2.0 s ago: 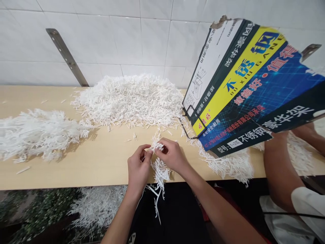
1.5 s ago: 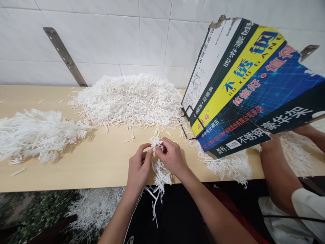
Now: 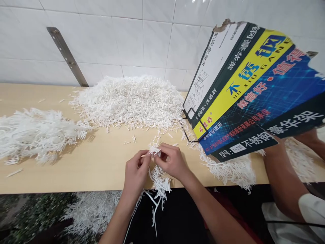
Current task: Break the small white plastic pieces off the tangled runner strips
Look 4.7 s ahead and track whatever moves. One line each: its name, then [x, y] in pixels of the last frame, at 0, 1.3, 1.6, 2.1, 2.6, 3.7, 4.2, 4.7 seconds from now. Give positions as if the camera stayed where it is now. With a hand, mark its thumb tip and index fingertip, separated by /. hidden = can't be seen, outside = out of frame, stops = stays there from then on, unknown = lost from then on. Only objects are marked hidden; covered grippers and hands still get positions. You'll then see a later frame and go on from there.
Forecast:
white plastic runner strip with small pieces: [159, 178] [164, 176] [165, 179] [167, 181] [158, 179] [161, 176] [158, 174] [161, 181]
left hand: [151, 154]/[151, 156] [152, 159]/[151, 160] [155, 158]/[155, 160] [159, 155]/[153, 166] [158, 159]/[149, 170] [161, 161]/[152, 171] [157, 155]/[151, 167] [163, 159]/[155, 168]
right hand: [156, 155]/[161, 161] [156, 149]/[154, 152] [154, 160]/[152, 151] [159, 151]/[157, 155] [172, 137]/[169, 138] [167, 148]/[164, 154] [160, 155]/[157, 148] [161, 151]/[160, 159]

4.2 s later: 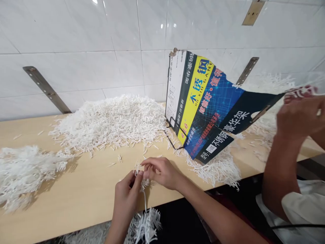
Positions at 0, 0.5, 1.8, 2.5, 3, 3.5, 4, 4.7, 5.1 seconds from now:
white plastic runner strip with small pieces: [145, 193] [150, 200] [147, 197] [145, 198] [148, 198] [145, 202] [146, 201] [143, 215] [142, 218]
left hand: [142, 172]/[139, 186] [150, 174]/[144, 187] [147, 177]/[144, 189] [143, 171]/[143, 180] [146, 174]/[144, 184] [140, 171]/[138, 183] [142, 174]/[140, 178] [144, 173]/[146, 173] [142, 173]/[143, 179]
right hand: [144, 171]/[142, 165] [146, 167]/[147, 175] [148, 168]/[148, 172] [145, 171]/[145, 174] [151, 165]/[153, 169] [147, 162]/[146, 166] [148, 166]/[151, 173] [142, 173]/[142, 171] [158, 151]/[157, 157]

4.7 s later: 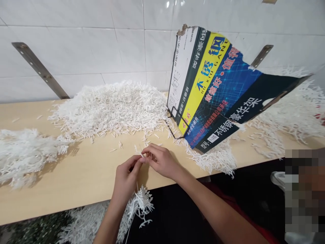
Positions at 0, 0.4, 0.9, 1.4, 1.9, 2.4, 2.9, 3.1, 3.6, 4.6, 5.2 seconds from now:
white plastic runner strip with small pieces: [143, 195] [142, 197] [150, 186] [157, 193] [154, 193] [148, 196] [147, 198] [147, 195] [146, 195] [147, 202] [144, 196]
left hand: [144, 158]/[146, 159] [143, 158]/[143, 165] [136, 157]/[137, 159] [145, 162]/[146, 156] [144, 162]/[143, 174] [145, 163]/[146, 169] [148, 162]/[151, 166] [147, 162]/[150, 164] [147, 162]/[149, 168] [147, 162]/[151, 167] [142, 161]/[146, 164]
right hand: [142, 158]/[143, 157] [159, 139]/[158, 145] [142, 169]/[138, 150] [146, 158]/[148, 164] [151, 152]/[147, 151] [147, 158]/[143, 152] [148, 155]/[149, 157] [149, 156]/[150, 160] [145, 159]/[143, 159] [149, 156]/[147, 161] [145, 157]/[139, 152]

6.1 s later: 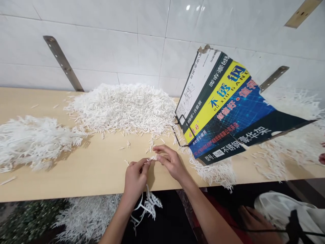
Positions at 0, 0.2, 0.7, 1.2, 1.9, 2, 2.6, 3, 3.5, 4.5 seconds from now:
white plastic runner strip with small pieces: [148, 198] [148, 199] [149, 199] [150, 197] [150, 198] [150, 198] [151, 199] [151, 197] [144, 199] outside
left hand: [148, 161]/[152, 162] [148, 162]/[152, 162] [150, 164]/[153, 169] [149, 164]/[151, 167] [148, 165]/[151, 169] [150, 166]/[152, 169] [149, 166]/[150, 170] [155, 166]/[156, 168] [148, 167]/[149, 168] outside/[140, 242]
right hand: [155, 157]/[152, 151] [153, 159]/[150, 158] [163, 149]/[160, 155] [160, 151]/[159, 160] [151, 161]/[153, 164] [152, 161]/[153, 164] [152, 161]/[149, 160] [159, 156]/[159, 163] [161, 153]/[159, 144] [184, 177]/[182, 168]

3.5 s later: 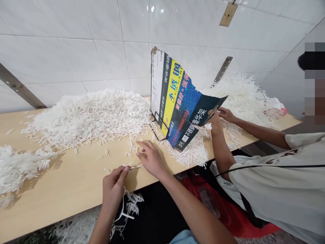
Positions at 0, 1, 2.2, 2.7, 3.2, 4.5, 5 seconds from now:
white plastic runner strip with small pieces: [129, 200] outside [112, 230] [134, 216] [136, 193] [134, 179] [141, 170]
left hand: [129, 168]/[131, 170] outside/[133, 242] unknown
right hand: [141, 152]/[137, 144] [163, 168]/[160, 160] [127, 213]/[127, 213] [136, 213]/[126, 213] [147, 195]/[139, 192] [134, 172]/[125, 166] [135, 155]/[134, 160]

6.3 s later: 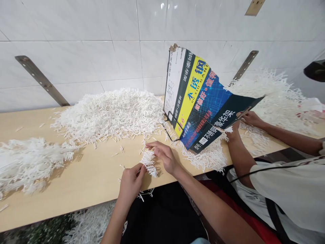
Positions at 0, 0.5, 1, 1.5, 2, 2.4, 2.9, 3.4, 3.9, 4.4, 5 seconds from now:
white plastic runner strip with small pieces: [149, 163] [152, 168] [152, 167] [152, 164] [154, 165] [154, 165] [154, 166] [158, 173] [156, 169] [156, 169] [158, 171]
left hand: [145, 165]/[144, 177] [147, 165]/[144, 177] [148, 167]/[143, 179] [148, 167]/[141, 180] [150, 168]/[143, 180] [151, 167]/[144, 179] [150, 166]/[146, 176] [152, 170]/[148, 178] [151, 165]/[144, 176] [151, 167]/[145, 177] [152, 168]/[144, 178]
right hand: [155, 149]/[147, 145] [146, 158]/[144, 159] [156, 147]/[160, 157] [160, 141]/[162, 149] [158, 142]/[156, 142] [156, 149]/[150, 136] [151, 161]/[147, 157] [149, 157]/[151, 160] [154, 154]/[148, 146] [155, 149]/[152, 155] [158, 145]/[158, 152]

